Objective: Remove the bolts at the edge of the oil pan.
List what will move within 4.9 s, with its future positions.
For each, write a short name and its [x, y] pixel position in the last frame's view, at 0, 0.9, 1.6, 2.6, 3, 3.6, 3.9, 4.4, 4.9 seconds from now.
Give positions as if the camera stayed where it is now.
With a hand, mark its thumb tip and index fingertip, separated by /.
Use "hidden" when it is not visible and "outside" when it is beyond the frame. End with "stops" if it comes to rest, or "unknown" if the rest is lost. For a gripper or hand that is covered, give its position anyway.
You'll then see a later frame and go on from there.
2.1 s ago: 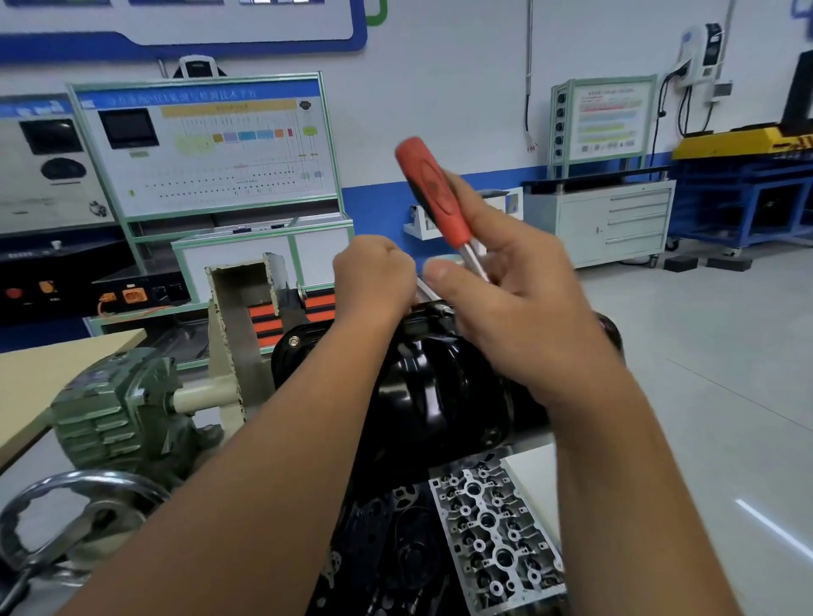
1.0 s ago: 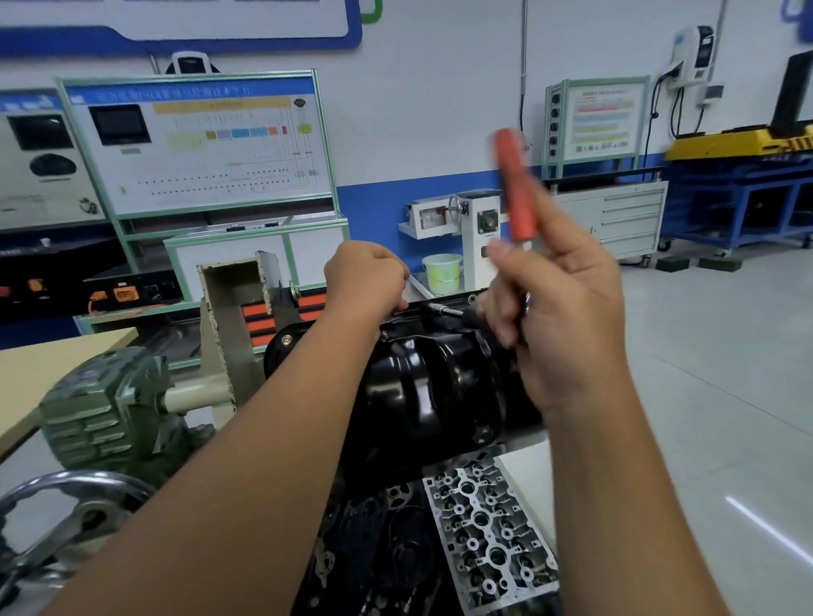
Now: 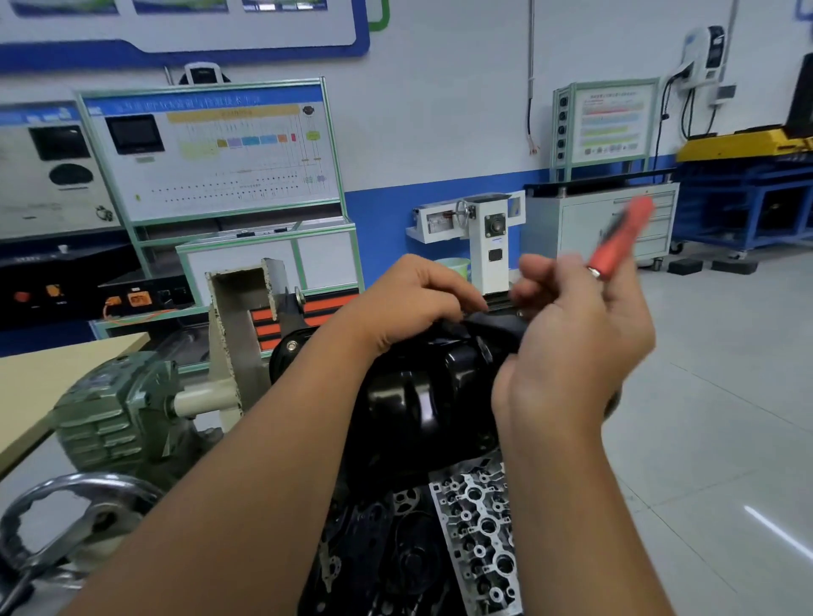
red-handled ratchet wrench with socket extension: [601, 264] [521, 260] [610, 278] [676, 259] [660, 265] [650, 271] [624, 266] [605, 260] [603, 258]
left hand: [452, 318]/[487, 308] [484, 328]/[508, 303] [483, 327]/[497, 317] [423, 312]/[442, 305] [426, 308]/[452, 314] [422, 316]/[437, 312] [417, 311]/[437, 311] stops
right hand: [555, 264]/[593, 225] [484, 279]/[512, 174] [560, 272]/[646, 224] [618, 272]/[706, 219] [595, 281]/[671, 223] [600, 279]/[624, 235] [567, 285]/[638, 223] [554, 280]/[625, 215] [550, 280]/[615, 213]

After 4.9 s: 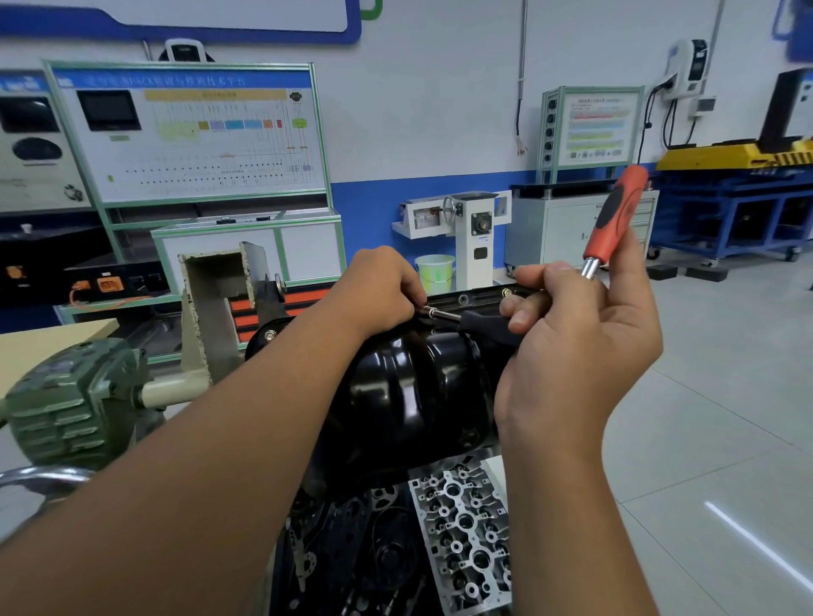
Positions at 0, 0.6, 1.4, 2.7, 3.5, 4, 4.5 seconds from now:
red-handled ratchet wrench with socket extension: [597, 253] [563, 242] [577, 247] [579, 266] [445, 242] [526, 258] [563, 276]
left hand: [398, 303]/[423, 304] [402, 305]/[427, 304] [421, 304]/[444, 304] [420, 310]/[431, 318] [434, 304]/[429, 299] [427, 308]/[418, 312] [431, 293]/[413, 304]
right hand: [543, 274]/[611, 207] [520, 268]/[579, 196] [531, 271]/[600, 206] [536, 258]/[622, 220] [430, 261]/[492, 181] [473, 262]/[565, 197] [508, 271]/[589, 220]

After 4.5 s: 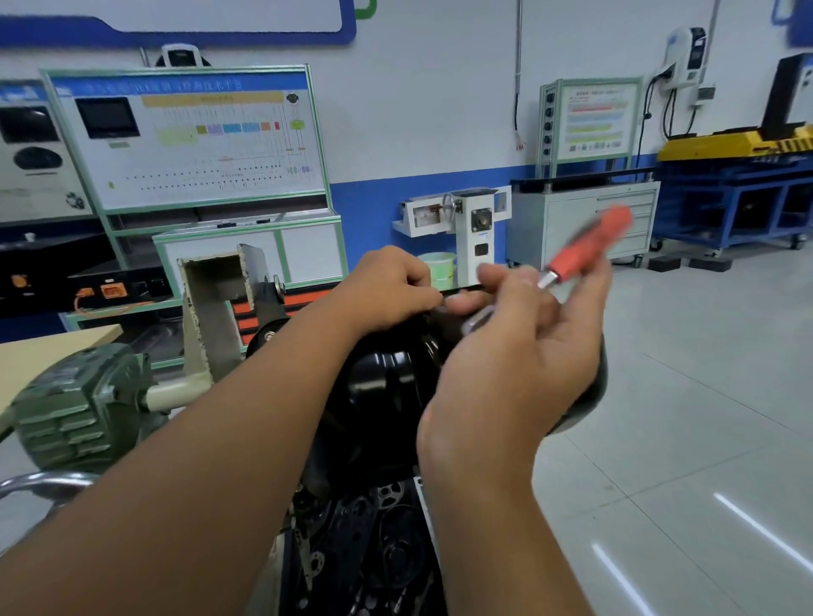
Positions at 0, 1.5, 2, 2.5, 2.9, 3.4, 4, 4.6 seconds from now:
red-handled ratchet wrench with socket extension: [560, 269] hidden hidden [458, 233] [627, 228] [574, 240] [564, 241] [578, 239]

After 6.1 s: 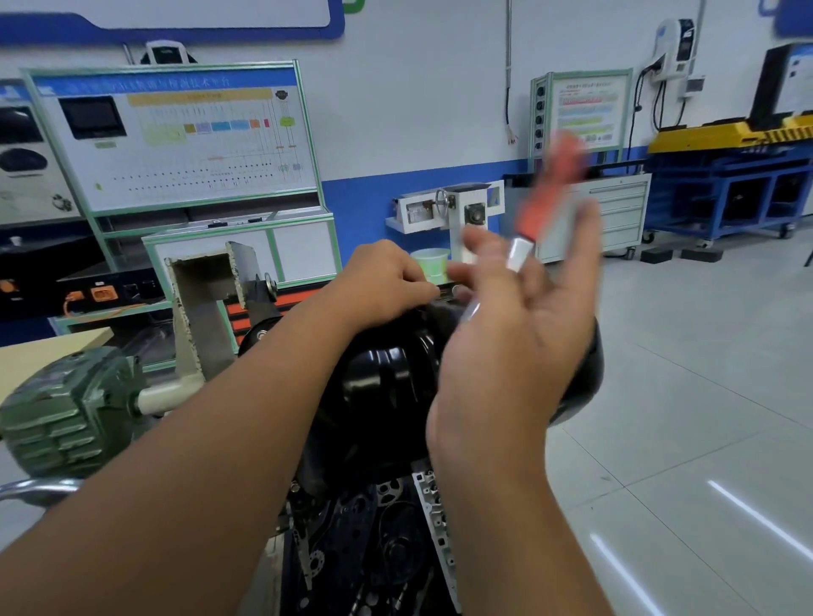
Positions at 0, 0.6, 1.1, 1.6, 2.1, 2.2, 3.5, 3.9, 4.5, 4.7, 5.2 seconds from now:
red-handled ratchet wrench with socket extension: [527, 231] [588, 269] [550, 233] [587, 269] [592, 241] [586, 236] [432, 230] [368, 271] [541, 236] [487, 219] [403, 253]
left hand: [425, 290]/[413, 311] [431, 286]/[418, 304] [424, 286]/[410, 304] [432, 296]/[418, 312] [401, 280]/[421, 287] [400, 289]/[427, 293] [409, 274]/[422, 299] [403, 302]/[405, 299] [435, 292]/[419, 304] [431, 285]/[424, 301] [422, 299]/[426, 295]
right hand: [477, 248]/[572, 190] [529, 257]/[623, 215] [494, 250]/[573, 178] [534, 259]/[620, 227] [540, 266]/[613, 210] [545, 253]/[603, 199] [409, 262]/[465, 133] [374, 306]/[353, 208] [474, 261]/[588, 200] [437, 269]/[486, 143] [400, 306]/[388, 193]

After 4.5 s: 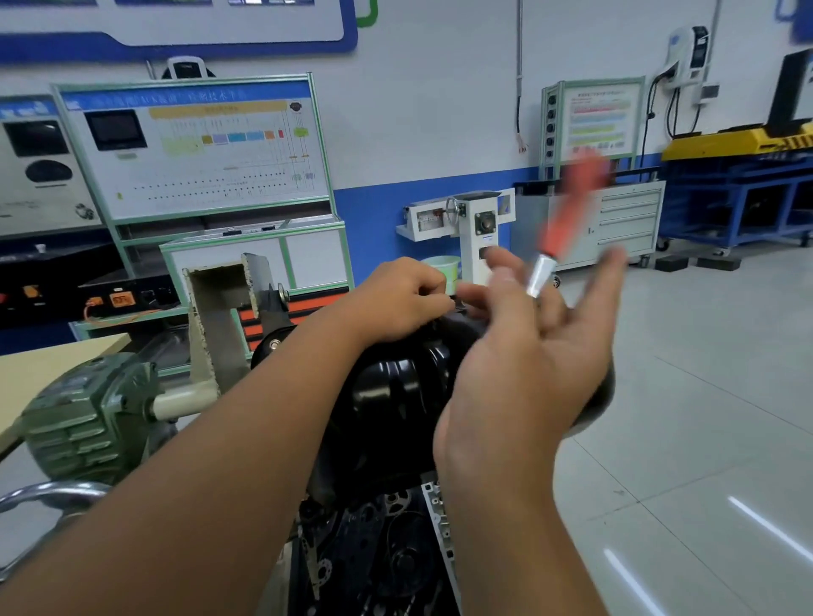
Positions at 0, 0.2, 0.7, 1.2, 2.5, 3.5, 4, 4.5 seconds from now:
red-handled ratchet wrench with socket extension: [550, 250] [496, 233] [413, 266] [430, 270] [502, 242] [505, 239] [422, 303] [452, 285]
left hand: [445, 303]/[428, 315] [440, 296]/[433, 312] [432, 310]/[436, 306] [449, 300]/[441, 298] [439, 293]/[442, 315] [451, 299]/[432, 310] [436, 305]/[447, 299] [443, 289]/[417, 304]
right hand: [483, 276]/[597, 216] [446, 284]/[495, 162] [410, 320]/[399, 211] [424, 316]/[423, 212] [457, 280]/[465, 184] [444, 267]/[481, 146] [394, 320]/[367, 227] [423, 312]/[405, 206]

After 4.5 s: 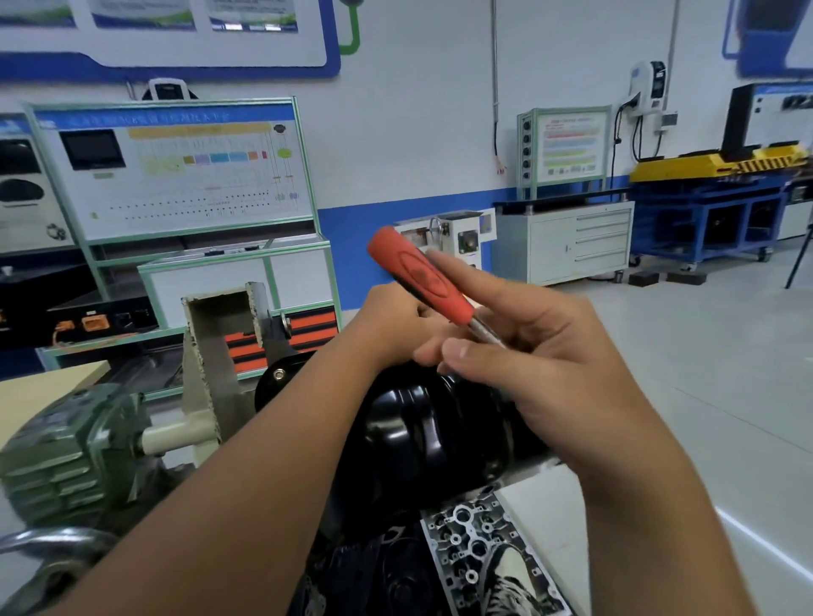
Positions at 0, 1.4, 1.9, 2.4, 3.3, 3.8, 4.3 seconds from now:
red-handled ratchet wrench with socket extension: [462, 314] [670, 313] [672, 320] [682, 322] [624, 298] [614, 292] [557, 276]
left hand: [447, 315]/[421, 330] [418, 331]/[444, 332] [419, 329]/[439, 331] [423, 333]/[439, 329] [398, 325]/[434, 329] [388, 323]/[433, 328] [390, 323]/[437, 327]
right hand: [446, 345]/[429, 244] [617, 320]/[662, 268] [622, 328]/[654, 281] [632, 333]/[661, 290] [572, 312]/[627, 245] [566, 305]/[637, 237] [524, 307]/[550, 214]

